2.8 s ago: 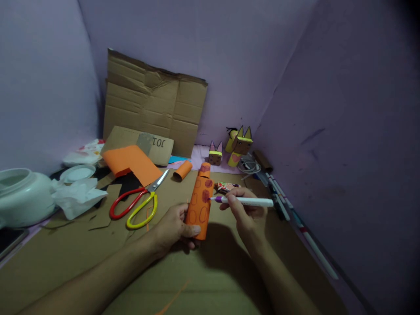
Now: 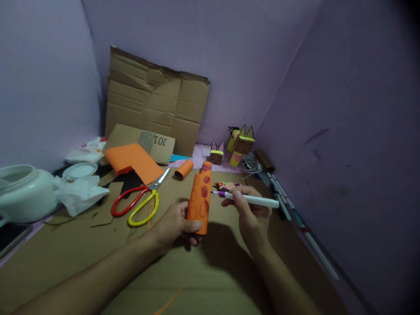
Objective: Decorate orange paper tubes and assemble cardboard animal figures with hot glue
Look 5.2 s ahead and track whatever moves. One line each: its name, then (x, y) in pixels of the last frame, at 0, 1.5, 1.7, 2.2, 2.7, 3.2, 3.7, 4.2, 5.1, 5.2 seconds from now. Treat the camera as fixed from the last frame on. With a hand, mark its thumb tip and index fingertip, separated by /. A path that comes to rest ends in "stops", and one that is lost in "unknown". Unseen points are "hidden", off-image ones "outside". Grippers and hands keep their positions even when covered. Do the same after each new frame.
white marker with purple tip: (246, 199) (233, 204) (234, 204) (240, 204) (236, 202) stops
right hand: (235, 192)/(231, 196) (219, 200)/(217, 203) (220, 199)/(217, 204) (225, 198)/(222, 204) (222, 197)/(219, 203) stops

